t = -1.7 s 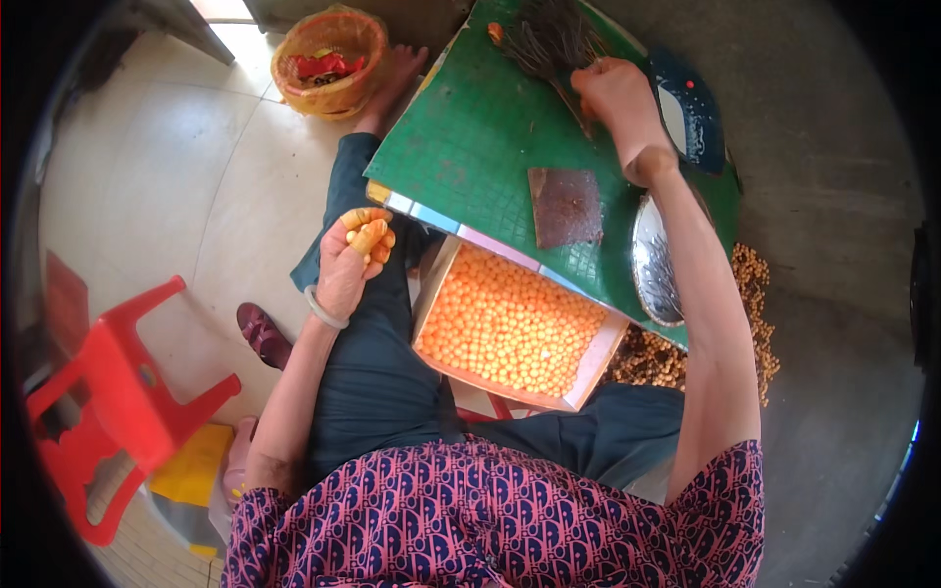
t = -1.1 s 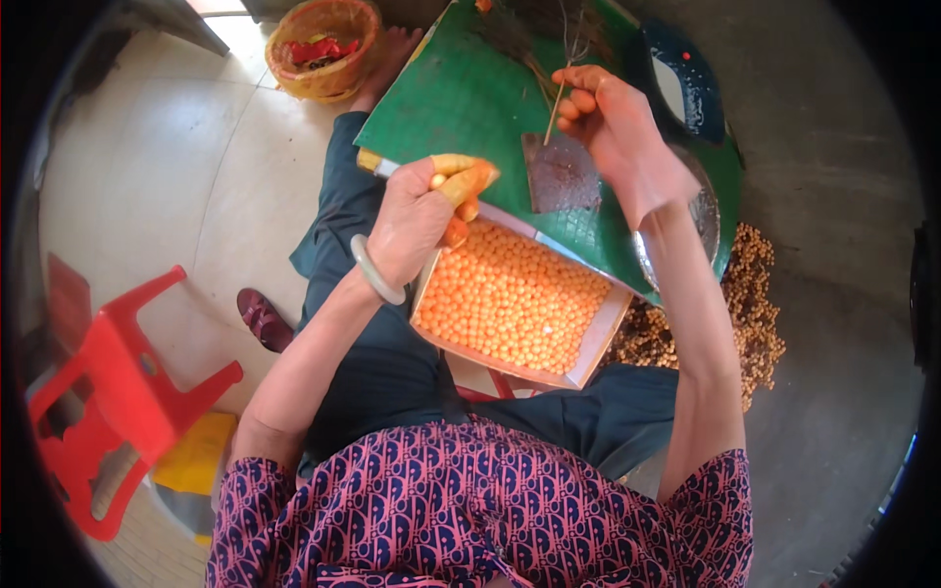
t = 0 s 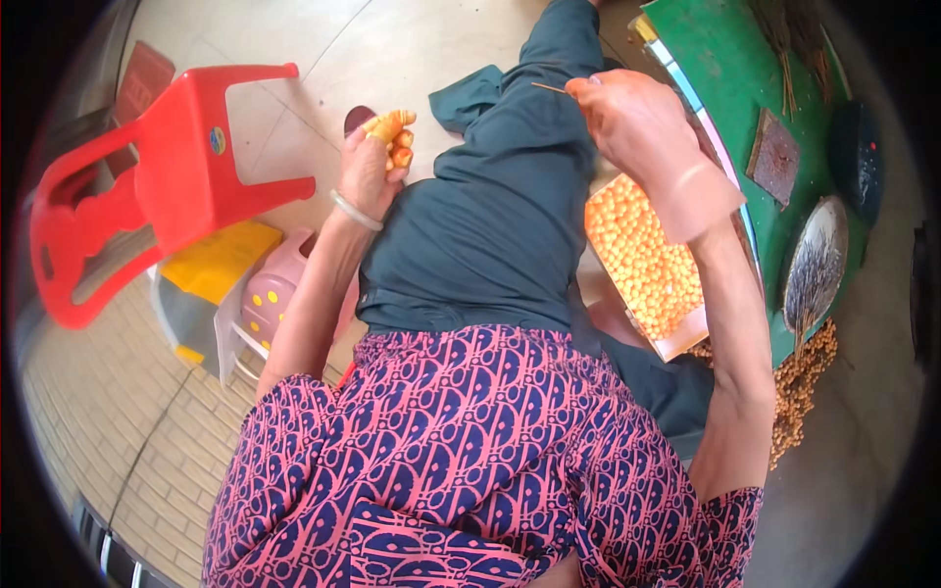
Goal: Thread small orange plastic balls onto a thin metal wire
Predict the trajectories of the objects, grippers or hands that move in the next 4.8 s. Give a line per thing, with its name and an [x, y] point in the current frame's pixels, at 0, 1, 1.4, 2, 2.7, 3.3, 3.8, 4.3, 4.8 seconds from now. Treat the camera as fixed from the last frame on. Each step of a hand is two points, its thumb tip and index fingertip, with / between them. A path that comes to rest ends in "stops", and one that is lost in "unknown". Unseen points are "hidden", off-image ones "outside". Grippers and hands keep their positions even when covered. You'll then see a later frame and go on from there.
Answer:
thin branched wire stem: [559, 91] hidden hidden hidden [622, 116] [752, 71] [812, 59] [806, 47] [807, 51]
handful of small orange balls: [400, 148] [429, 155] [435, 147] [422, 144] [430, 103] [638, 171] [768, 61] [747, 30] [748, 29]
bundle of glue-coated wire stems: [812, 282] [812, 282] [812, 282] [812, 282] [812, 282] [812, 282] [812, 282] [814, 260] [810, 249]
left hand: [395, 116]/[413, 115] [426, 129]/[436, 134] [435, 120]/[443, 126] [422, 123]/[429, 128] [431, 75]/[449, 68] [664, 159]/[668, 174] [793, 46]/[787, 59] [780, 26]/[771, 39] [775, 28]/[772, 39]
right hand: [590, 98]/[578, 90] [574, 85]/[571, 74] [595, 62]/[602, 74] [583, 66]/[592, 73] [658, 149]/[659, 141] [716, 290]/[742, 276] [666, 274]/[685, 252] [823, 297]/[822, 299] [820, 275]/[819, 278]

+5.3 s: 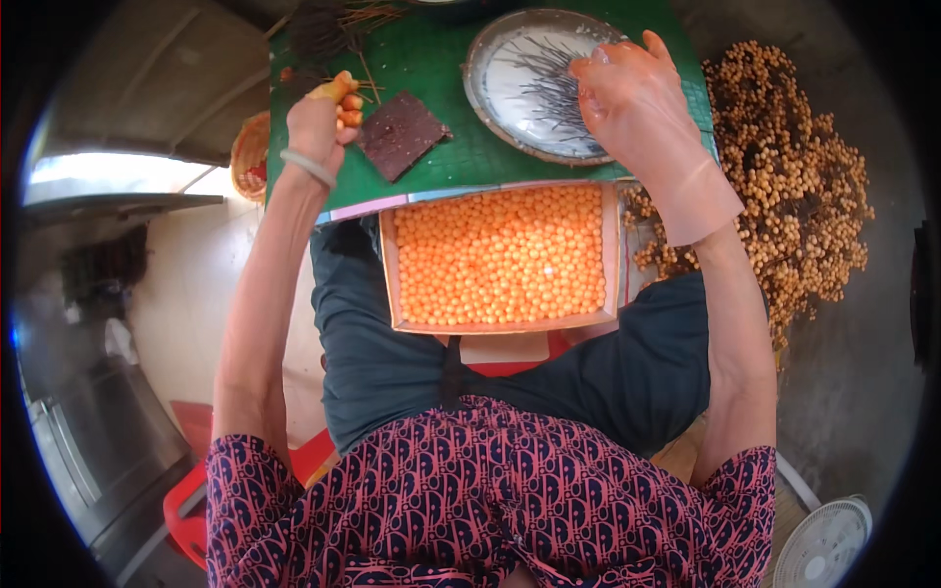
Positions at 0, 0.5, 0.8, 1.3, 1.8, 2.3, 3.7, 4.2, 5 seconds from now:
branched wire stem with glue-coated tips: hidden hidden hidden [624, 94] [618, 137] [589, 167] [548, 276] [533, 281] [525, 291]
handful of small orange balls: [347, 110] [422, 310] [438, 295] [448, 296] [477, 294] [539, 239] [461, 300] [467, 301] [474, 305]
bundle of glue-coated wire stems: [566, 91] [584, 84] [584, 84] [584, 84] [584, 84] [584, 84] hidden hidden hidden
left hand: [339, 87]/[350, 82] [416, 279]/[431, 274] [434, 267]/[449, 262] [445, 266]/[458, 264] [484, 266]/[497, 261] [550, 207]/[561, 199] [458, 268]/[474, 264] [463, 264]/[486, 255] [469, 283]/[481, 275]
right hand: [589, 86]/[578, 75] [612, 85]/[613, 83] [614, 83]/[617, 79] [632, 106]/[633, 108] [632, 184]/[632, 169] [600, 217]/[594, 199] [527, 274]/[518, 279] [517, 290]/[507, 301] [513, 299]/[496, 312]

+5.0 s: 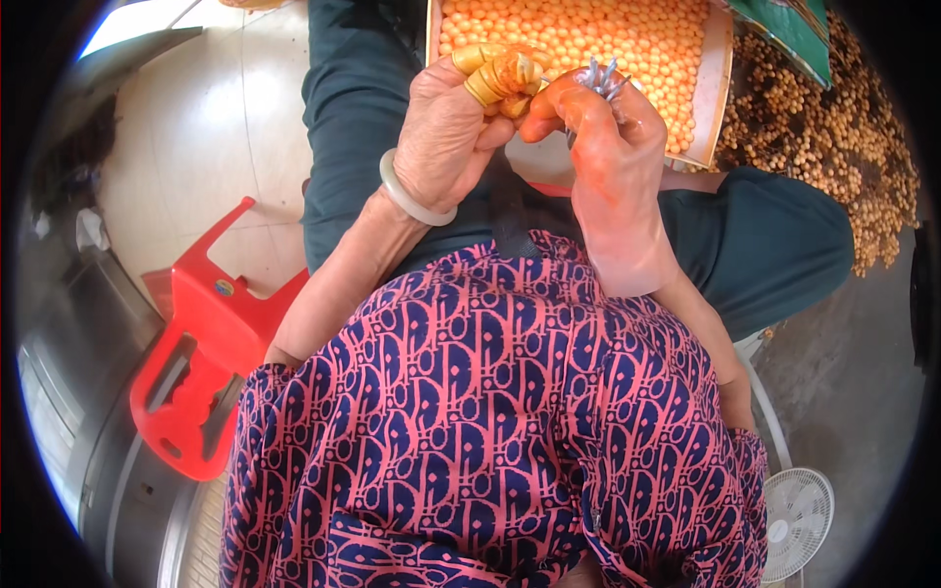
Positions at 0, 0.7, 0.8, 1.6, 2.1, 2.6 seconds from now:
branched wire stem with glue-coated tips: [595, 90] [583, 91] [574, 99] [595, 98] [595, 84] [591, 82]
handful of small orange balls: [507, 100] [513, 119] [497, 118] [492, 111] stops
left hand: [505, 67]/[527, 57] [524, 79]/[542, 84] [500, 82]/[515, 77] [491, 84]/[507, 71] [487, 65]/[517, 48] [491, 62]/[515, 46]
right hand: [574, 97]/[543, 114] [558, 103]/[535, 115] [559, 110]/[535, 110] [606, 93]/[577, 88] [588, 77]/[552, 89] [552, 94]/[535, 94]

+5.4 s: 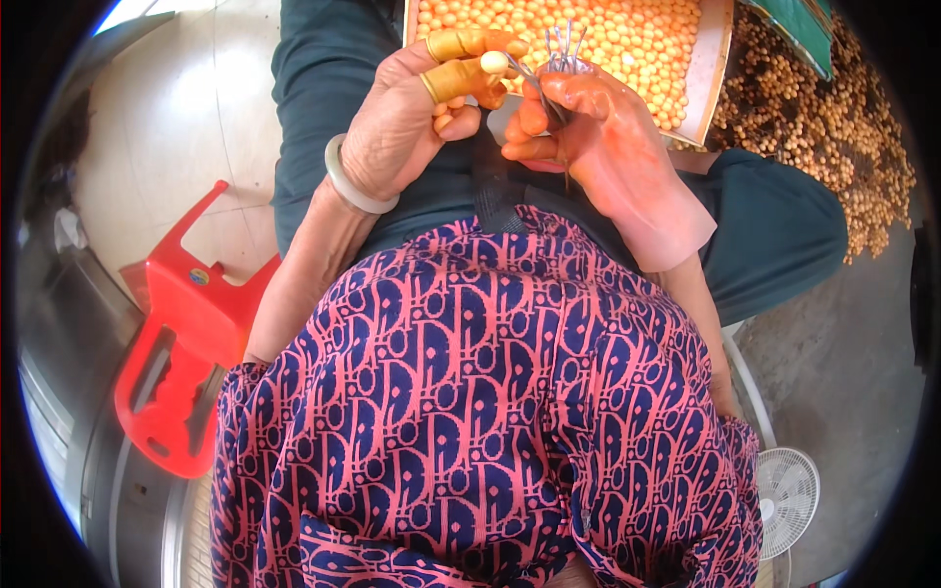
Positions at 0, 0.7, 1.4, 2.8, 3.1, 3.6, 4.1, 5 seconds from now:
branched wire stem with glue-coated tips: [557, 85] [567, 66] [570, 70] [567, 84] [567, 88] [558, 79] [576, 72] [553, 78]
handful of small orange balls: [454, 103] [484, 104] [453, 126] [480, 116] [491, 119] [468, 104] [461, 96] [455, 93]
left hand: [459, 50]/[497, 45] [484, 75]/[503, 69] [477, 76]/[503, 65] [486, 68]/[517, 66] [496, 74]/[526, 68] [467, 76]/[500, 53] [482, 78]/[504, 56] [462, 50]/[486, 47]
right hand: [577, 93]/[538, 85] [563, 82]/[541, 90] [553, 89]/[540, 102] [551, 99]/[530, 109] [547, 103]/[534, 116] [545, 96]/[530, 108] [567, 69]/[542, 70] [526, 85]/[520, 99]

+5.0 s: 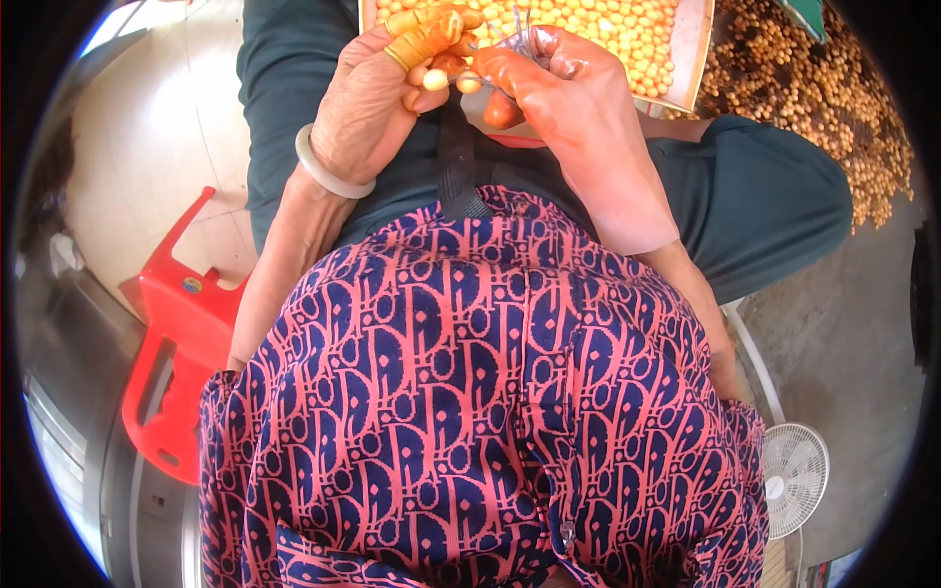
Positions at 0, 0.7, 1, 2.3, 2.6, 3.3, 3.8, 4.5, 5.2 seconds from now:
branched wire stem with glue-coated tips: [520, 47] [525, 56] [533, 58] [524, 56] [528, 60] [533, 50] [545, 44] [547, 55] [531, 56]
handful of small orange balls: [421, 73] [420, 84] [424, 87] [430, 88] [424, 81] [411, 57] [423, 58] [431, 71] [432, 83]
left hand: [423, 28]/[449, 24] [404, 36]/[445, 26] [446, 37]/[466, 32] [449, 42]/[469, 36] [456, 47]/[475, 38] [455, 52]/[462, 31] [460, 56]/[469, 37] [441, 20]/[470, 17] [413, 33]/[452, 21]
right hand: [490, 57]/[488, 73] [493, 62]/[483, 72] [495, 65]/[483, 70] [505, 67]/[481, 72] [488, 68]/[487, 77] [524, 46]/[524, 50] [532, 44]/[521, 47] [501, 57]/[518, 77] [499, 63]/[522, 77]

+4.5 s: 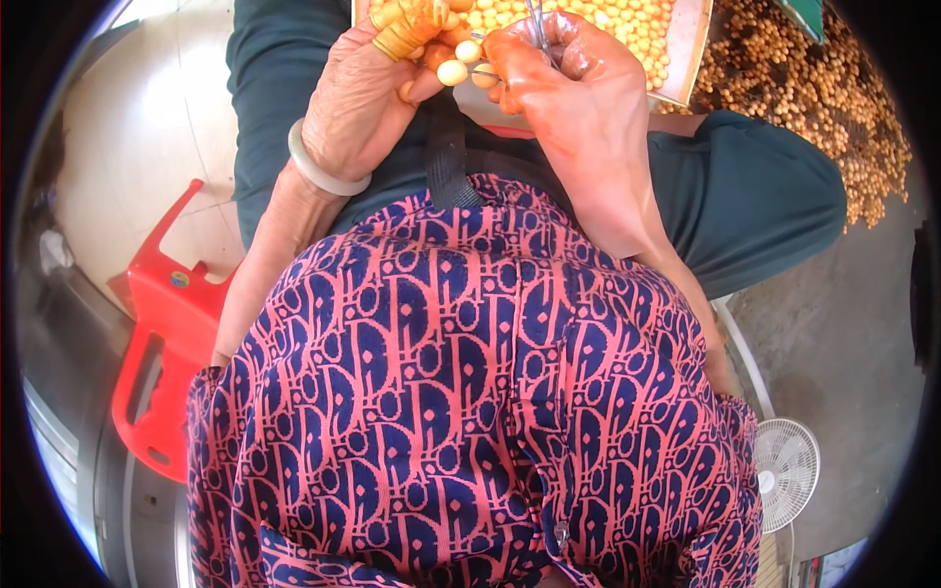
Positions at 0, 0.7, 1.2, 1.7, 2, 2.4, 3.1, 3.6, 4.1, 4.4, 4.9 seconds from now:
branched wire stem with glue-coated tips: [540, 43] [523, 44] [522, 41] [533, 44] [536, 43] [533, 36] [539, 38] [537, 38] [540, 39] [516, 30] [523, 41]
handful of small orange balls: [421, 59] [421, 71] [417, 79] [422, 88] [432, 83] [433, 63] [430, 73] [432, 81] [441, 79] [420, 83] [425, 74]
left hand: [431, 7]/[461, 5] [402, 20]/[443, 9] [406, 30]/[436, 21] [426, 17]/[454, 8] [443, 15]/[476, 10] [424, 14]/outside [409, 30]/[443, 15] [453, 26]/[473, 14] [458, 24]/[484, 12] [439, 23]/[464, 9] [448, 27]/[467, 23]
right hand: [492, 45]/[510, 65] [491, 50]/[513, 65] [491, 46]/[511, 61] [497, 52]/[507, 61] [501, 54]/[506, 62] [505, 40]/[494, 54] [507, 46]/[513, 57] [506, 42]/[513, 54] [508, 41]/[500, 45] [497, 35]/[502, 42] [499, 48]/[522, 53]

